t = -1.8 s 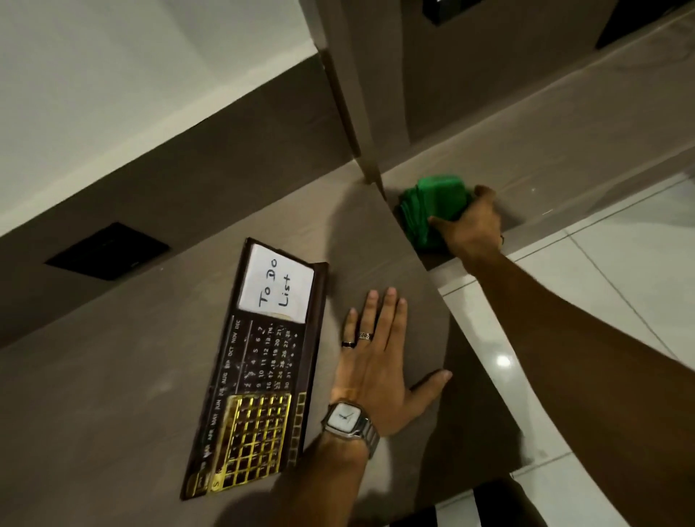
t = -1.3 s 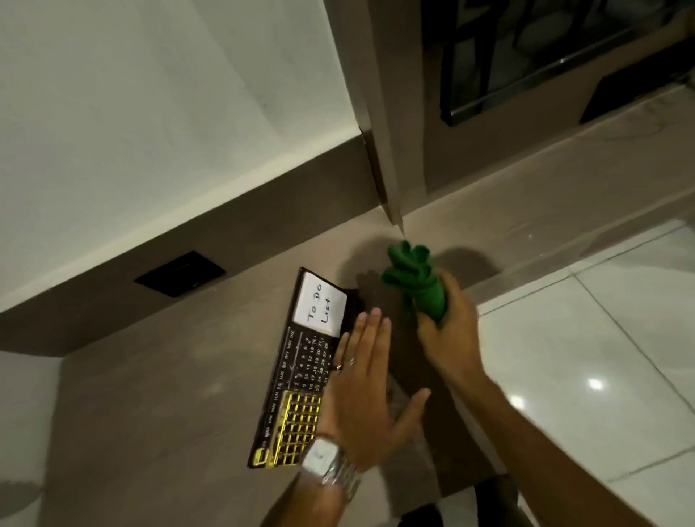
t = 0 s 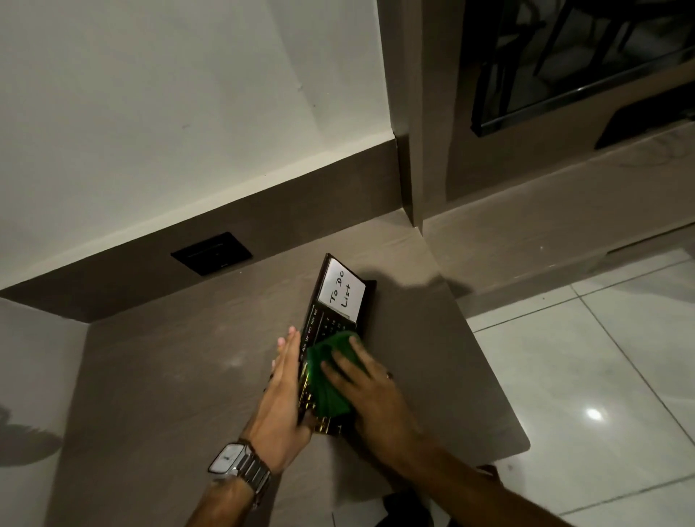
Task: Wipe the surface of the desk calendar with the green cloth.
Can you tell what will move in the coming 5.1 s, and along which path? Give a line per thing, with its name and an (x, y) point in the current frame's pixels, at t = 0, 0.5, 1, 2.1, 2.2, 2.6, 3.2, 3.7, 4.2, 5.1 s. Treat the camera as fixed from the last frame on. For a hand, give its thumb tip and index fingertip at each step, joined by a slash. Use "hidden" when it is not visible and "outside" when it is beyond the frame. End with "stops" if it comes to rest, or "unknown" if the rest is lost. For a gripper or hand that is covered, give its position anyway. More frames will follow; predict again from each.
green cloth: (331, 373) (339, 344) (331, 334) (364, 301) (374, 273) (375, 276) (368, 286) (361, 292) (358, 324) (351, 378)
brown and gold desk calendar: (331, 337) (331, 353) (329, 351) (325, 344) (326, 344) (326, 343) (324, 342) stops
right hand: (353, 408)/(322, 358) (360, 372)/(335, 328) (351, 361)/(323, 320) (374, 335)/(364, 294) (377, 298)/(374, 260) (382, 308)/(380, 262) (364, 330)/(364, 279) (365, 326)/(360, 277) (365, 361)/(353, 310) (354, 440)/(338, 380)

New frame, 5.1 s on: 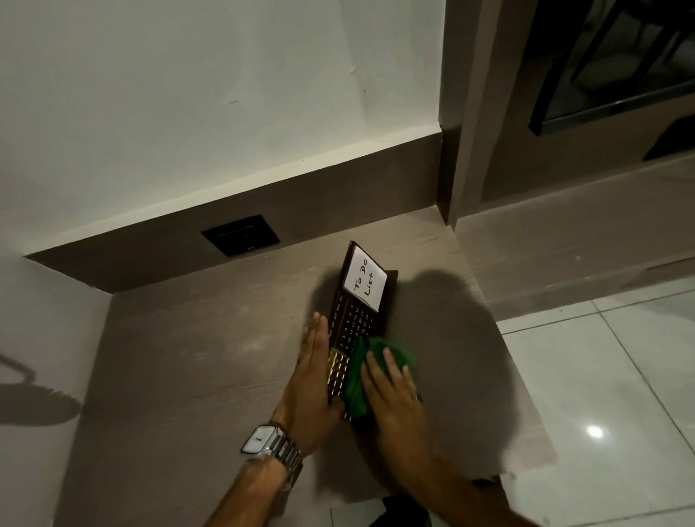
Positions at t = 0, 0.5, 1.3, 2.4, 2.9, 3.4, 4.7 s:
green cloth: (375, 373) (360, 327) (379, 340) (399, 286) (399, 292) (411, 275) (380, 349)
right hand: (374, 434)/(362, 374) (376, 370)/(360, 311) (390, 384)/(366, 332) (392, 329)/(393, 278) (389, 345)/(396, 288) (403, 310)/(420, 264) (393, 413)/(372, 348)

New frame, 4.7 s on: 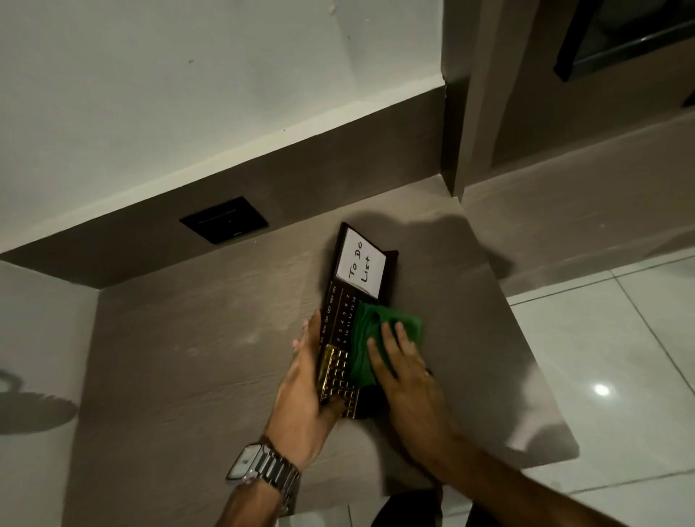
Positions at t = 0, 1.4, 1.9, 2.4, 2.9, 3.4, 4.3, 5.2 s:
green cloth: (382, 340) (405, 246) (378, 351) (357, 334) (345, 235) (357, 321) (319, 332) (368, 303)
brown and gold desk calendar: (349, 324) (353, 322) (351, 318) (351, 321) (352, 319) (351, 316) (338, 310) (338, 318)
left hand: (343, 395)/(314, 311) (353, 389)/(320, 305) (348, 388)/(323, 308) (351, 393)/(323, 312) (341, 398)/(322, 308) (347, 392)/(326, 311) (328, 413)/(334, 404) (328, 407)/(331, 376)
right hand: (398, 407)/(373, 339) (399, 289)/(400, 233) (399, 401)/(381, 338) (381, 374)/(350, 326) (374, 267)/(344, 222) (385, 356)/(355, 309) (312, 374)/(298, 346) (384, 345)/(358, 293)

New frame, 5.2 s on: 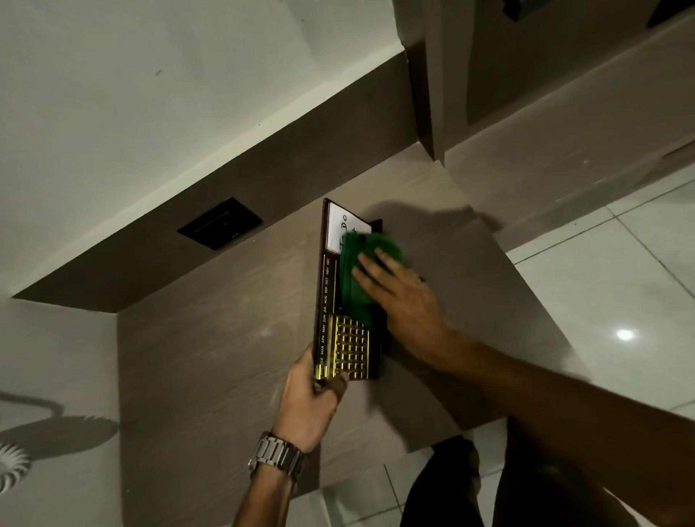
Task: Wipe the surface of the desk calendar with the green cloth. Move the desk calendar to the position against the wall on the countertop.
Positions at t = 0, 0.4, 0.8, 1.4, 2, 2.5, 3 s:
green cloth: (368, 274) (377, 365) (401, 318) (514, 167) (484, 179) stops
brown and gold desk calendar: (344, 296) (347, 295) (347, 294) (344, 299) (344, 299) (339, 287) (320, 296)
left hand: (347, 376)/(345, 348) (346, 377)/(339, 342) (353, 350)/(291, 300) (478, 288)/(439, 239) (474, 294)/(437, 249) (399, 313)/(374, 254) (293, 363)/(250, 299)
right hand: (390, 311)/(357, 266) (393, 428)/(361, 376) (421, 320)/(394, 292) (518, 185)/(522, 151) (484, 217)/(473, 190) (357, 241)/(342, 187) (343, 260)/(336, 214)

